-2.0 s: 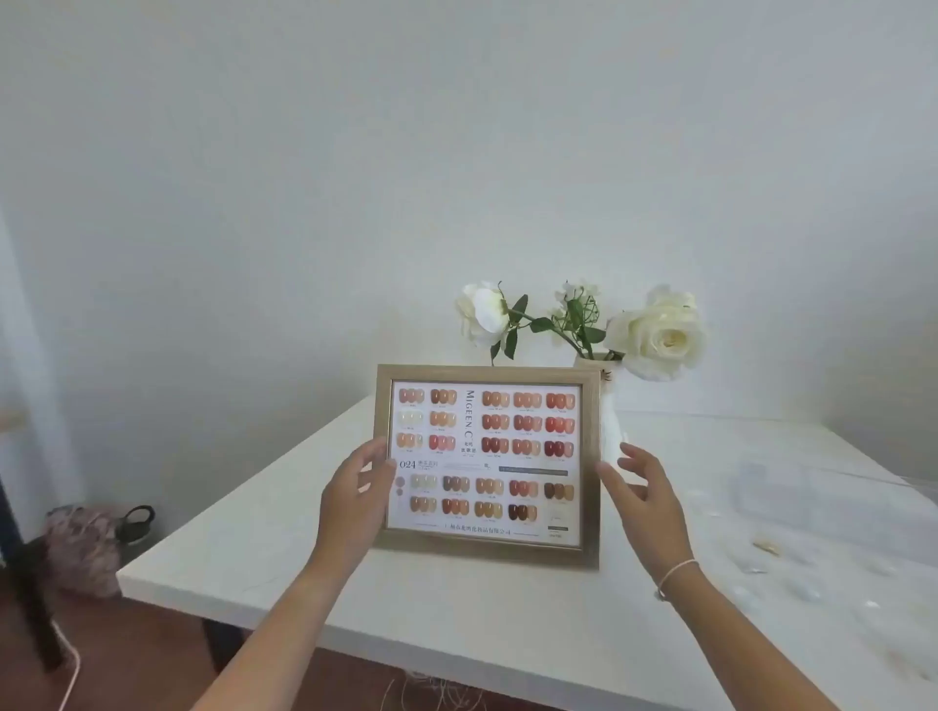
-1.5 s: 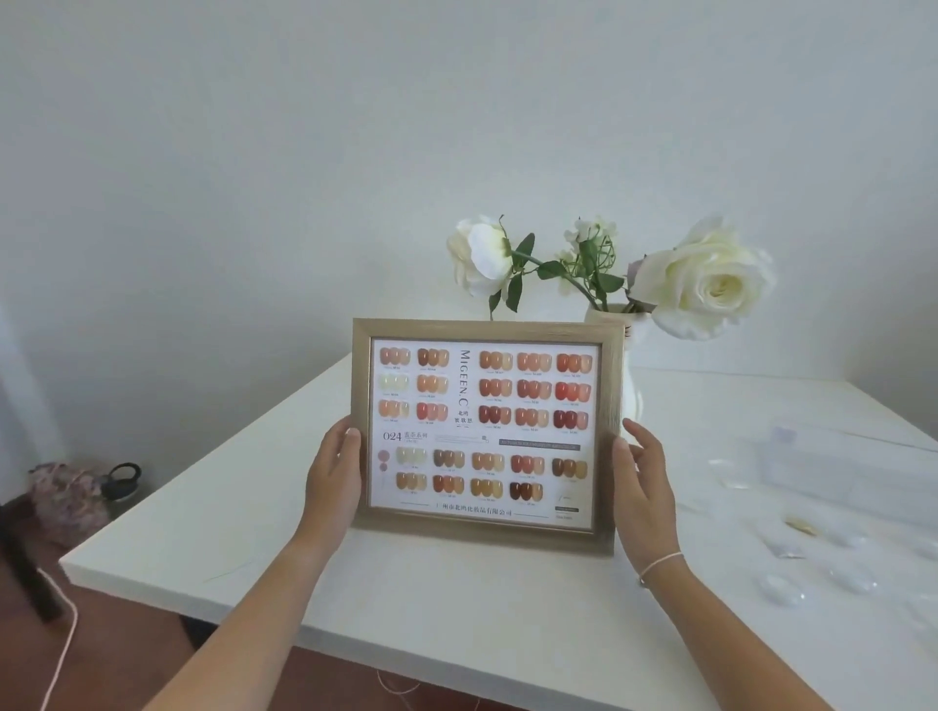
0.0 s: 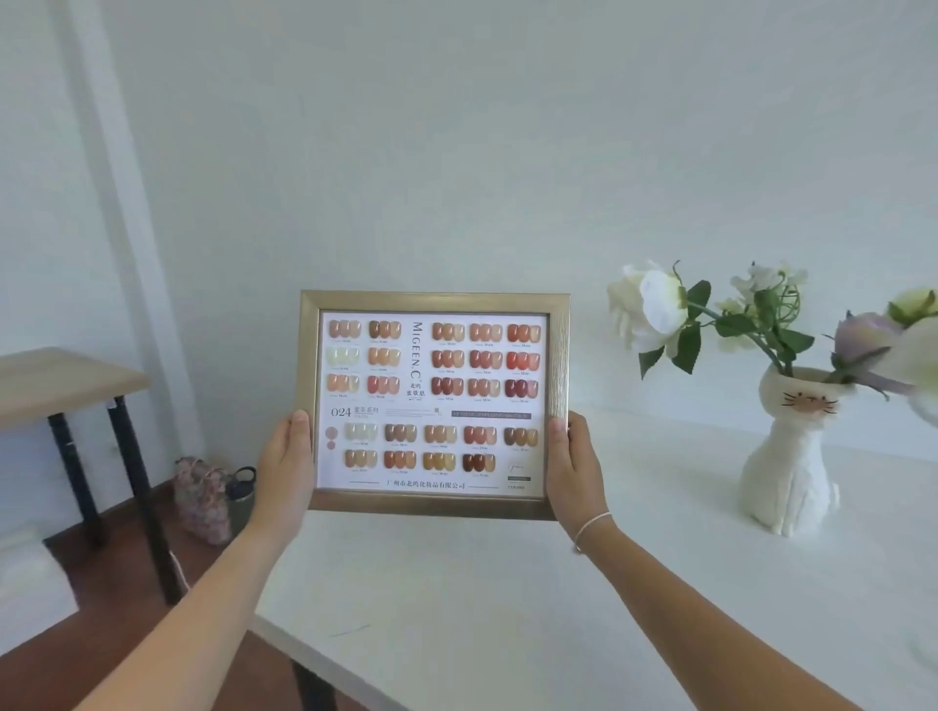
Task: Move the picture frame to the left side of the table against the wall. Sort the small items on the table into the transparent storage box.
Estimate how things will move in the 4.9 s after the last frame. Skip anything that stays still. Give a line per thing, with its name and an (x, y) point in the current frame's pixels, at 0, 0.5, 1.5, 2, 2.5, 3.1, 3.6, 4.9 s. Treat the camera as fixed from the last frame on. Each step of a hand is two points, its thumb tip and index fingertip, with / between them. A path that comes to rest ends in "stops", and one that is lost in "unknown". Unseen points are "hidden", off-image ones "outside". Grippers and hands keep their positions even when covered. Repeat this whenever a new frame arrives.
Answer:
gold picture frame with nail color chart: (432, 403) (470, 344) (528, 371) stops
left hand: (297, 413)/(325, 423) (373, 355)/(388, 362) (445, 378)/(457, 383) (446, 382)/(461, 392) (446, 383)/(460, 388) (433, 395)/(438, 392) (439, 445)/(448, 440) (926, 621)/(924, 612)
right hand: (556, 417)/(542, 421) (558, 347)/(549, 353) (601, 382)/(594, 382) (605, 386)/(596, 391) (606, 388)/(597, 393) (629, 398)/(624, 399) (668, 455)/(658, 455) outside

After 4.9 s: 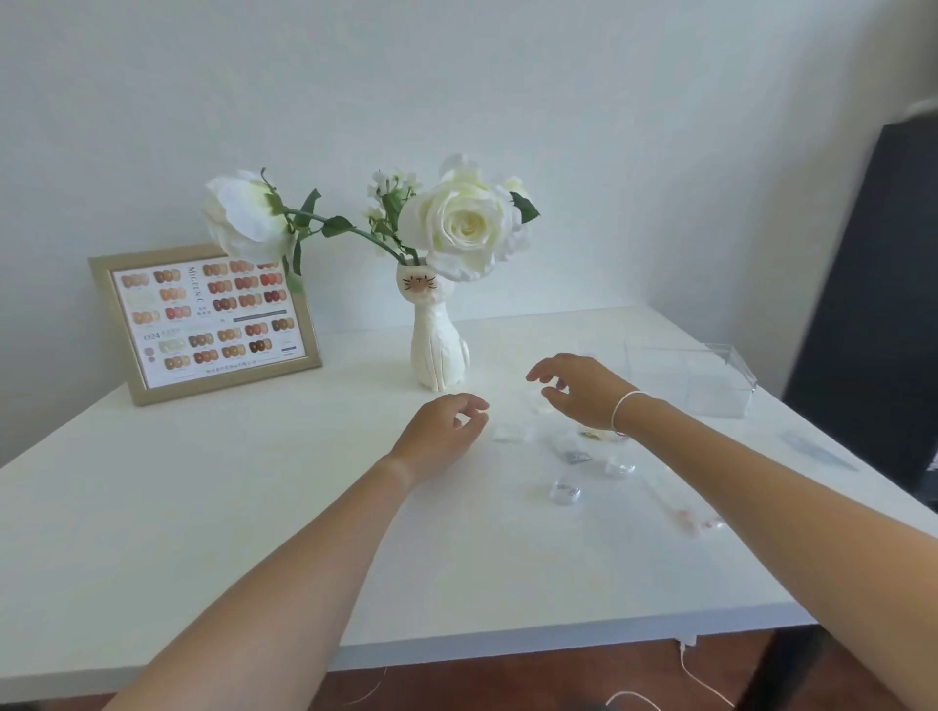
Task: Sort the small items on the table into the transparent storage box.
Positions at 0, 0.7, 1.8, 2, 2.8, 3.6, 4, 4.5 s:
tiny clear bag of silver charms: (511, 434) (507, 442) (509, 399) (536, 373) (590, 343) hidden hidden hidden
tiny clear bag of nail charms: (544, 405) (540, 414) (572, 370) (598, 350) (600, 390) (600, 390) hidden hidden
left hand: (482, 413)/(489, 408) (504, 443)/(495, 443) (500, 394)/(505, 394) (526, 369)/(529, 365) (575, 333)/(580, 336) (568, 352)/(571, 347) (567, 436)/(566, 426) (568, 448)/(568, 444)
right hand: (545, 388)/(527, 380) (545, 403)/(526, 403) (581, 363)/(568, 359) (609, 337)/(595, 332) (627, 330)/(620, 334) (630, 361)/(617, 366) (591, 421)/(585, 410) (605, 411)/(579, 403)

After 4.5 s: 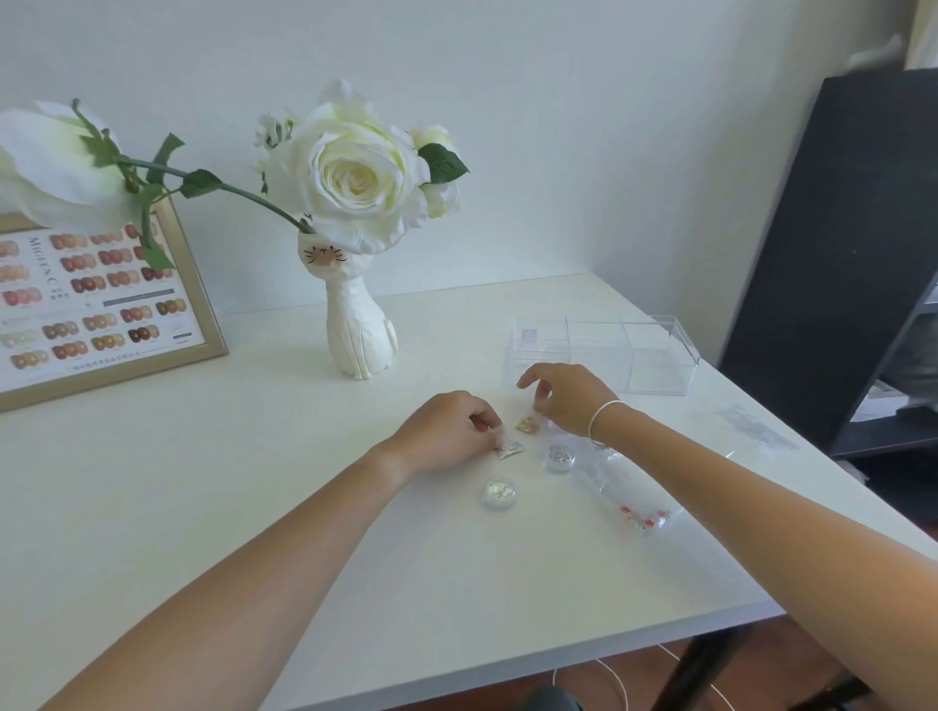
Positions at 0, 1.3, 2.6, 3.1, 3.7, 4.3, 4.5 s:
tiny bag of gold charms: (528, 424) (537, 372) stops
tiny bag of gray metal pieces: (509, 446) (539, 334) hidden hidden hidden hidden hidden
small round clear jar: (560, 420) (560, 420) (584, 367) (591, 320) (587, 334) (583, 349) (583, 349)
small round clear jar: (623, 409) (623, 409) (639, 357) (652, 299) (642, 310) (630, 311) (607, 327)
left hand: (503, 440)/(503, 435) (532, 321)/(538, 315) (585, 377)/(593, 360) (596, 326)/(595, 321) (580, 340)/(581, 337) (580, 327)/(586, 326) (560, 336)/(569, 333)
right hand: (544, 395)/(517, 387) (618, 334)/(603, 336) (633, 358)/(620, 348) (642, 295)/(637, 289) (635, 309)/(632, 305) (620, 312)/(619, 310) (598, 328)/(598, 324)

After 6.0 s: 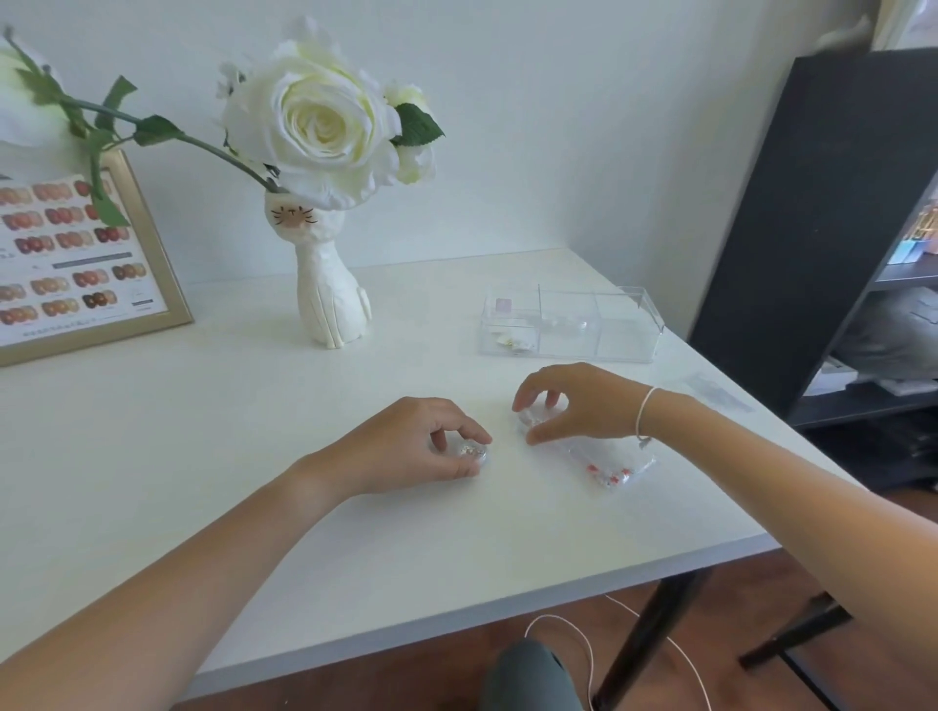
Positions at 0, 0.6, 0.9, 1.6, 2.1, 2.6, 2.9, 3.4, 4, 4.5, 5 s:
small round clear jar: (471, 453) (523, 327) (561, 296) (553, 336) (552, 344) stops
small round clear jar: (532, 422) (596, 325) (631, 278) (608, 295) (588, 298) (579, 330) (578, 342) stops
clear bag of red charms: (613, 462) (613, 462) (613, 462) (613, 462) (613, 462) (613, 462) (613, 462) (613, 462) (613, 462) (601, 453) (583, 423)
clear bag of bluish-gray charms: (720, 393) (720, 393) (720, 393) (720, 393) (720, 393) (720, 393) (720, 393) (720, 393) (720, 393) (715, 397) (691, 279)
left hand: (486, 465)/(497, 447) (535, 332)/(542, 319) (572, 301)/(569, 296) (563, 335)/(555, 324) (539, 291)/(545, 289) (495, 308)/(493, 290) (495, 308)/(491, 290) (496, 307)/(492, 289) (595, 390)/(590, 384) (597, 443)/(595, 421) (583, 392)/(592, 388)
right hand: (522, 438)/(511, 412) (596, 333)/(583, 318) (623, 280)/(620, 270) (603, 298)/(606, 288) (584, 303)/(581, 292) (575, 331)/(572, 323) (576, 337)/(570, 329) (589, 306)/(582, 306) (696, 382)/(669, 366) (706, 396)/(682, 387) (712, 250)/(693, 249)

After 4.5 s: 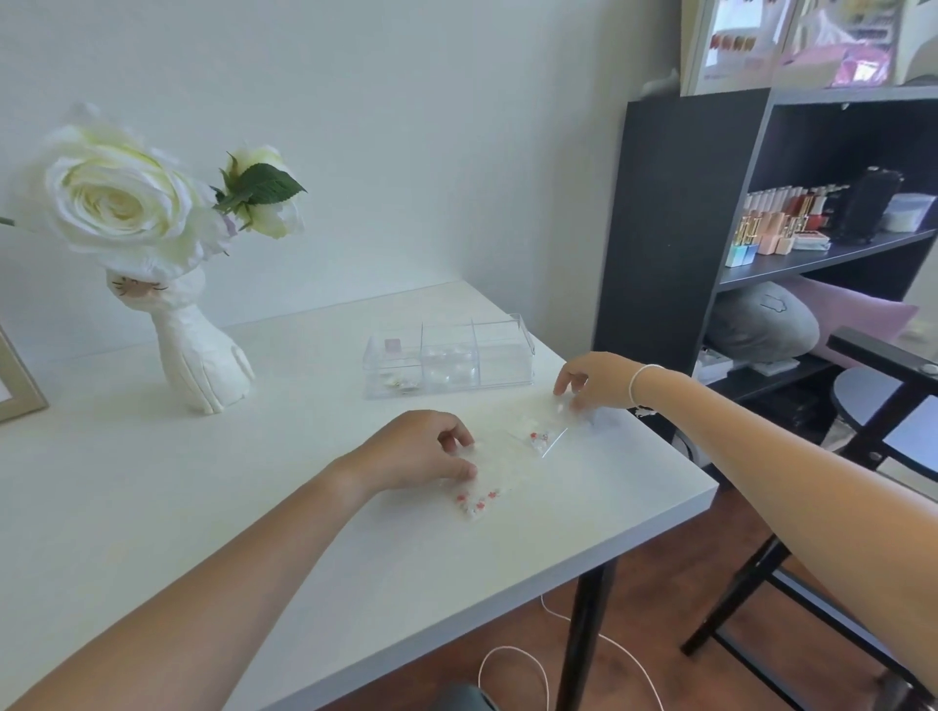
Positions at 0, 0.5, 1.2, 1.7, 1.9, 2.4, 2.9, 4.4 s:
clear bag of red charms: (478, 481) (453, 455) (441, 392) (450, 384) (447, 379) (456, 341) (471, 305) (493, 358)
clear bag of red and blue charms: (533, 432) (533, 432) (533, 432) (533, 432) (533, 432) (531, 437) (571, 365) (507, 311)
clear bag of bluish-gray charms: (582, 409) (537, 306) (499, 334) (504, 358) (504, 358) (504, 358) (504, 358) hidden
left hand: (477, 471)/(473, 450) (456, 423)/(461, 419) (435, 365)/(451, 351) (445, 350)/(461, 344) (438, 343)/(457, 333) (447, 304)/(466, 295) (453, 274)/(469, 265) (392, 316)/(396, 299)
right hand: (578, 408)/(557, 403) (558, 277)/(542, 277) (515, 297)/(490, 307) (511, 319)/(486, 324) (514, 322)/(502, 329) (521, 437)/(532, 423) (564, 363)/(565, 358) (515, 291)/(495, 283)

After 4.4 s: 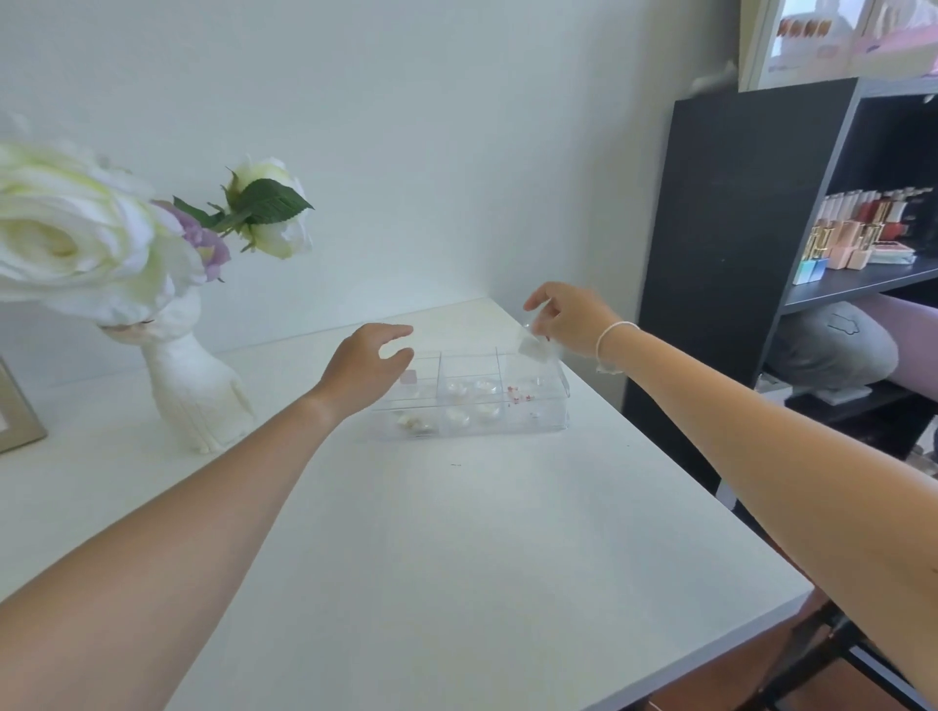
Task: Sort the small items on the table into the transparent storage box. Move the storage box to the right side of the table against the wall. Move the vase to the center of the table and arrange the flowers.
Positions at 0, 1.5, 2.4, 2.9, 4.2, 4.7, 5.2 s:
transparent storage box: (469, 397) (458, 390) (399, 329) (402, 322) stops
clear bag of red and blue charms: (538, 340) (443, 303) (443, 303) (443, 303) (443, 303) hidden hidden
left hand: (406, 347)/(412, 326) (385, 389)/(374, 374) (337, 337)/(325, 324) (345, 324)/(333, 318) (265, 412)/(265, 390) (126, 456)/(129, 428) (141, 413)/(130, 384)
right hand: (548, 320)/(524, 310) (542, 367)/(548, 351) (465, 307)/(470, 297) (461, 296)/(465, 290) (397, 359)/(406, 340) (261, 420)/(285, 387) (199, 407)/(231, 366)

